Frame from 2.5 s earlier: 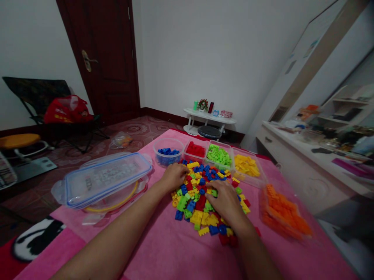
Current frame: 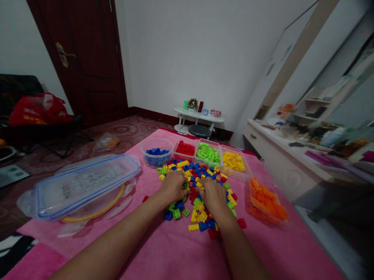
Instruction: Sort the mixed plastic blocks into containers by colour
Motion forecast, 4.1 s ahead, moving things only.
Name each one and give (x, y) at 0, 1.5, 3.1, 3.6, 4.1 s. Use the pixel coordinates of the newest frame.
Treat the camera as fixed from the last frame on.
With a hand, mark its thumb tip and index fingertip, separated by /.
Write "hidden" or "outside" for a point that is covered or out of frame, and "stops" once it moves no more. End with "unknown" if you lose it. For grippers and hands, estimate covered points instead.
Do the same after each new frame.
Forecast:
left hand: (189, 192)/(185, 187) (189, 184)/(192, 182) (188, 183)/(190, 184) stops
right hand: (201, 187)/(199, 181) (202, 179)/(204, 186) (211, 176)/(210, 175) (226, 199)/(222, 192) (223, 189)/(217, 182)

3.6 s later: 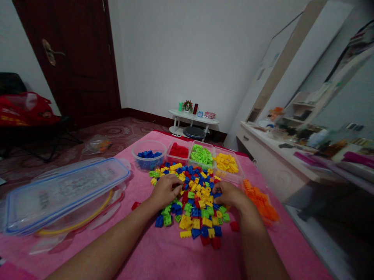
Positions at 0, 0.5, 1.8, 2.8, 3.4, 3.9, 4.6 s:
pile of mixed plastic blocks: (194, 201) (192, 200) (188, 205) (188, 205) (186, 202) stops
handful of blue blocks: hidden hidden (183, 186) (155, 156) hidden hidden hidden
left hand: (180, 187)/(183, 188) (180, 187)/(183, 188) (186, 173)/(193, 178) (163, 139)/(163, 135) (171, 186)/(173, 185) (173, 182)/(172, 174) (173, 178)/(175, 176)
right hand: (219, 202)/(215, 195) (216, 191)/(210, 185) (187, 174)/(187, 167) (209, 164)/(207, 163) (188, 194)/(185, 192) (186, 187)/(185, 183) (187, 185)/(186, 180)

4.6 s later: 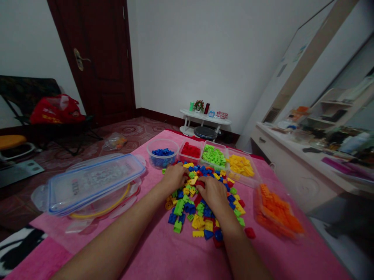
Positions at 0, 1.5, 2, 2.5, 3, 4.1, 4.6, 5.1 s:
pile of mixed plastic blocks: (200, 201) (203, 200) (207, 203) (206, 203) (204, 204) (204, 206) (202, 201) (202, 201)
handful of green blocks: hidden hidden hidden hidden hidden (216, 182) (210, 180) (228, 162)
left hand: (186, 177)/(188, 175) (201, 135)/(196, 132) (206, 187)/(209, 176) (198, 184)/(202, 183) (195, 181)/(199, 178) (192, 191)/(193, 186) (208, 172)/(207, 168) (193, 174)/(194, 172)
right hand: (200, 185)/(199, 180) (226, 167)/(225, 164) (224, 178)/(220, 174) (229, 200)/(229, 196) (222, 202)/(217, 192) (213, 185)/(211, 180) (214, 169)/(205, 170) (231, 157)/(230, 157)

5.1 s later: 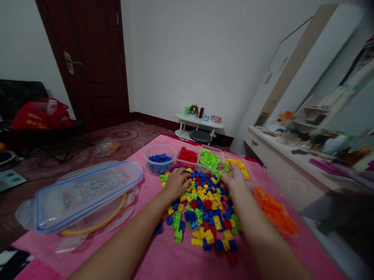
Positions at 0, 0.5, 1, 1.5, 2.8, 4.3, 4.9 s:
pile of mixed plastic blocks: (203, 207) (203, 207) (203, 207) (203, 207) (209, 217) (196, 203) (200, 208)
left hand: (191, 181)/(192, 178) (190, 181)/(190, 171) (190, 180)/(191, 172) (190, 180)/(191, 175) (211, 193)/(213, 191) (198, 183)/(197, 173) (197, 194)/(199, 189)
right hand: (228, 162)/(227, 162) (222, 161)/(220, 159) (225, 165)/(222, 161) (224, 164)/(223, 161) (227, 213)/(225, 199) (227, 186)/(225, 180) (221, 196)/(216, 194)

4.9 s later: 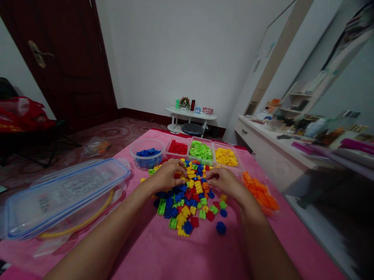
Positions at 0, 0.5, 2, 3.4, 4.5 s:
pile of mixed plastic blocks: (188, 196) (187, 199) (180, 198) (185, 195) (185, 196)
left hand: (185, 183)/(187, 179) (189, 189)/(191, 189) (181, 180)/(178, 177) (185, 127)/(182, 126) (176, 156)/(174, 164)
right hand: (208, 183)/(205, 181) (199, 203)/(197, 194) (189, 193)/(187, 190) (211, 161)/(209, 160) (203, 170)/(201, 174)

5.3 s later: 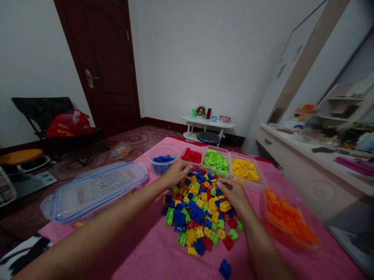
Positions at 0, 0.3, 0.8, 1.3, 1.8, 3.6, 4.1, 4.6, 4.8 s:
left hand: (192, 169)/(193, 175) (186, 175)/(187, 173) (183, 175)/(185, 175) (180, 173)/(180, 172) (179, 175)/(181, 176) (201, 149)/(200, 149) (187, 189)/(198, 188) (187, 189)/(194, 192) (193, 191)/(195, 192)
right hand: (216, 183)/(214, 182) (215, 184)/(213, 183) (216, 184)/(214, 183) (211, 195)/(198, 184) (209, 194)/(203, 187) (218, 179)/(213, 176) (205, 203)/(197, 196) (200, 206)/(194, 201) (203, 197)/(199, 196)

